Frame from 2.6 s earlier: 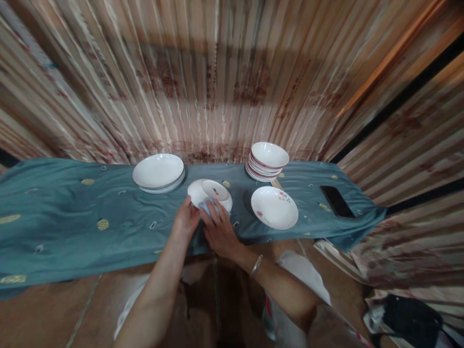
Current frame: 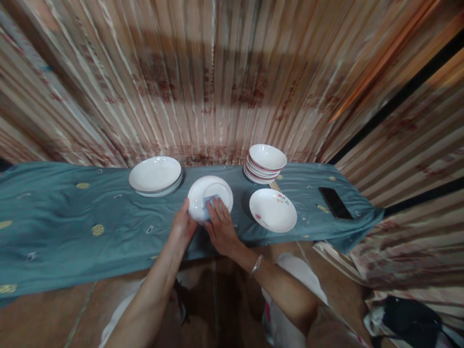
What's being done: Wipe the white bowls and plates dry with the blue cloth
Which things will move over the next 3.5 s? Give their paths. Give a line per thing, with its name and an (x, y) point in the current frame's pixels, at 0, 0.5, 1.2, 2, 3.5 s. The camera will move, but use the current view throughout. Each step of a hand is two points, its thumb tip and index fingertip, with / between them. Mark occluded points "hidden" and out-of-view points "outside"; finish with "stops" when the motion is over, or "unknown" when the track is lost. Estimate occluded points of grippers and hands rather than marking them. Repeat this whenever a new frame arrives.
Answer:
blue cloth: (210, 206) (208, 199) (224, 198) (218, 220) (225, 198)
left hand: (189, 199)/(196, 193) (198, 195)/(200, 192) (196, 196)/(200, 193) (190, 197)/(197, 191) (194, 196)/(199, 191)
right hand: (208, 222)/(207, 202) (208, 209)/(204, 192) (226, 202)/(229, 186) (224, 229)/(221, 210) (228, 199)/(232, 185)

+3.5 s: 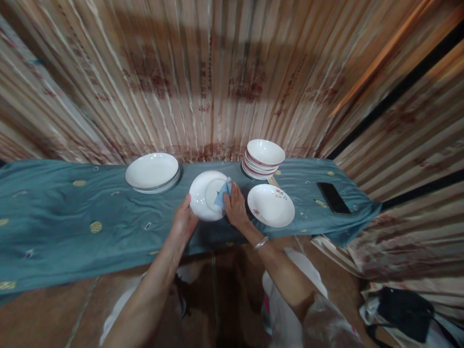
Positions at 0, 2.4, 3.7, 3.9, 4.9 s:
white plate with flower pattern: (210, 195) (214, 202) (203, 193) (204, 191) (222, 215)
blue cloth: (223, 194) (217, 184) (217, 215) (219, 218) (250, 202)
left hand: (191, 192)/(197, 187) (201, 193)/(207, 195) (182, 191)/(190, 188) (186, 188)/(192, 190) (216, 236)/(216, 236)
right hand: (226, 195)/(230, 181) (220, 190)/(216, 177) (220, 221)/(219, 205) (222, 220)/(217, 210) (253, 203)/(249, 197)

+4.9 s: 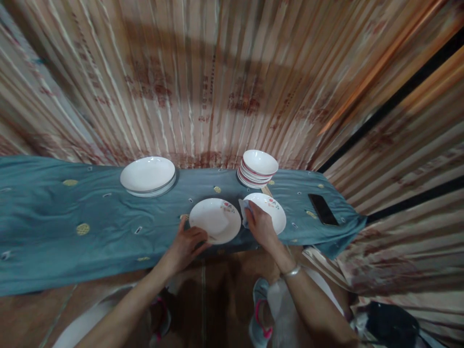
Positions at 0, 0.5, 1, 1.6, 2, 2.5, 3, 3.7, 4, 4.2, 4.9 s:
blue cloth: (244, 210) (223, 218) (220, 209) (196, 213) (200, 239) (223, 235) (217, 211) (194, 225) (205, 241) (220, 241) (221, 213)
left hand: (208, 242)/(209, 243) (199, 228)/(195, 213) (198, 232)/(196, 218) (197, 232)/(198, 217) (194, 224)/(196, 220) (197, 229)/(194, 216) (198, 230)/(199, 216) (194, 229)/(198, 217) (197, 229)/(199, 217) stops
right hand: (247, 210)/(243, 205) (224, 222)/(223, 212) (226, 209)/(222, 207) (201, 215)/(194, 207) (204, 240)/(195, 239) (230, 232)/(226, 234) (223, 213)/(218, 213) (198, 234)/(191, 228) (208, 249)/(202, 243) (225, 246)/(216, 245) (226, 217)/(222, 219)

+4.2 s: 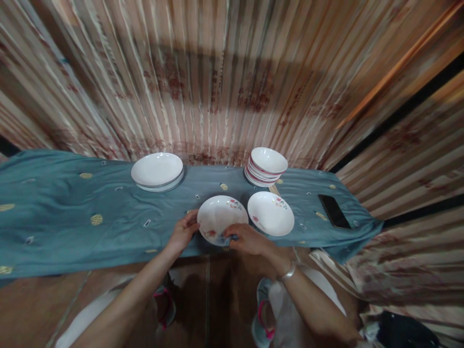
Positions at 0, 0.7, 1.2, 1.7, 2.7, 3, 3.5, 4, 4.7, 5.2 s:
blue cloth: (225, 238) (227, 210) (215, 203) (199, 220) (213, 204) (225, 205) (226, 230) (208, 227) (223, 211) (219, 232)
left hand: (203, 225)/(204, 213) (205, 223)/(202, 213) (207, 224)/(204, 212) (197, 215)/(200, 214) (203, 221)/(199, 212) (203, 221)/(199, 212) (204, 221)/(202, 212) (206, 220)/(205, 212) (204, 221)/(205, 211) (199, 215)/(204, 212)
right hand: (230, 243)/(221, 241) (232, 214)/(228, 216) (217, 212)/(213, 198) (205, 229)/(194, 219) (219, 206)/(212, 198) (233, 209)/(225, 206) (233, 234)/(227, 233) (211, 232)/(203, 229) (231, 215)/(223, 210) (224, 238)/(220, 237)

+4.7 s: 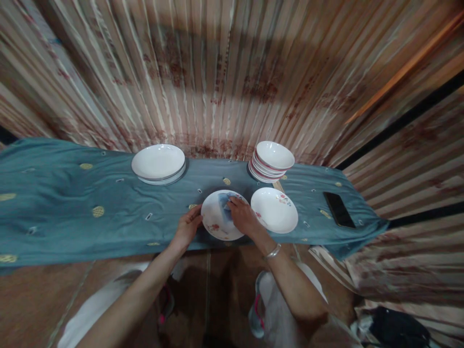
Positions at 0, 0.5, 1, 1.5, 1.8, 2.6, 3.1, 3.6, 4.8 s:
blue cloth: (225, 206) (220, 227) (199, 214) (204, 203) (220, 198) (198, 210) (218, 243) (239, 225) (213, 231)
left hand: (206, 216)/(207, 206) (201, 210)/(206, 207) (197, 213)/(200, 209) (205, 218)/(205, 209) (205, 218)/(205, 208) (190, 203)/(202, 208) (208, 217)/(205, 208) stops
right hand: (233, 210)/(225, 205) (226, 234)/(222, 232) (204, 226)/(197, 211) (213, 203)/(207, 192) (229, 199)/(224, 190) (203, 225)/(193, 211) (229, 244)/(219, 252) (244, 223)/(240, 226) (220, 238)/(208, 236)

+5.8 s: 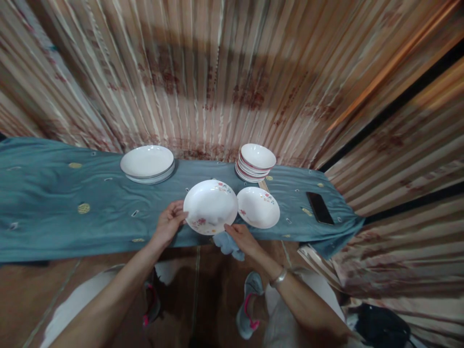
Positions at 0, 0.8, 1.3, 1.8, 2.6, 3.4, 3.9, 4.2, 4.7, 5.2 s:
white plate with flower pattern: (210, 207) (263, 201) (261, 206) (260, 205) (260, 204) (225, 200) (213, 200) (213, 197) (205, 196) (200, 198)
blue cloth: (228, 246) (289, 230) (288, 231) (287, 231) (285, 229) (250, 222) (239, 213) (224, 203) (195, 185) (208, 191)
left hand: (192, 212)/(186, 204) (246, 216)/(240, 203) (244, 221)/(242, 206) (244, 221)/(242, 205) (244, 216)/(240, 204) (225, 223)/(232, 219) (216, 215)/(222, 213) (207, 203)/(209, 205) (195, 199)/(194, 199) (188, 198)/(189, 197)
right hand: (222, 223)/(229, 238) (282, 211)/(289, 222) (280, 215)/(286, 224) unknown

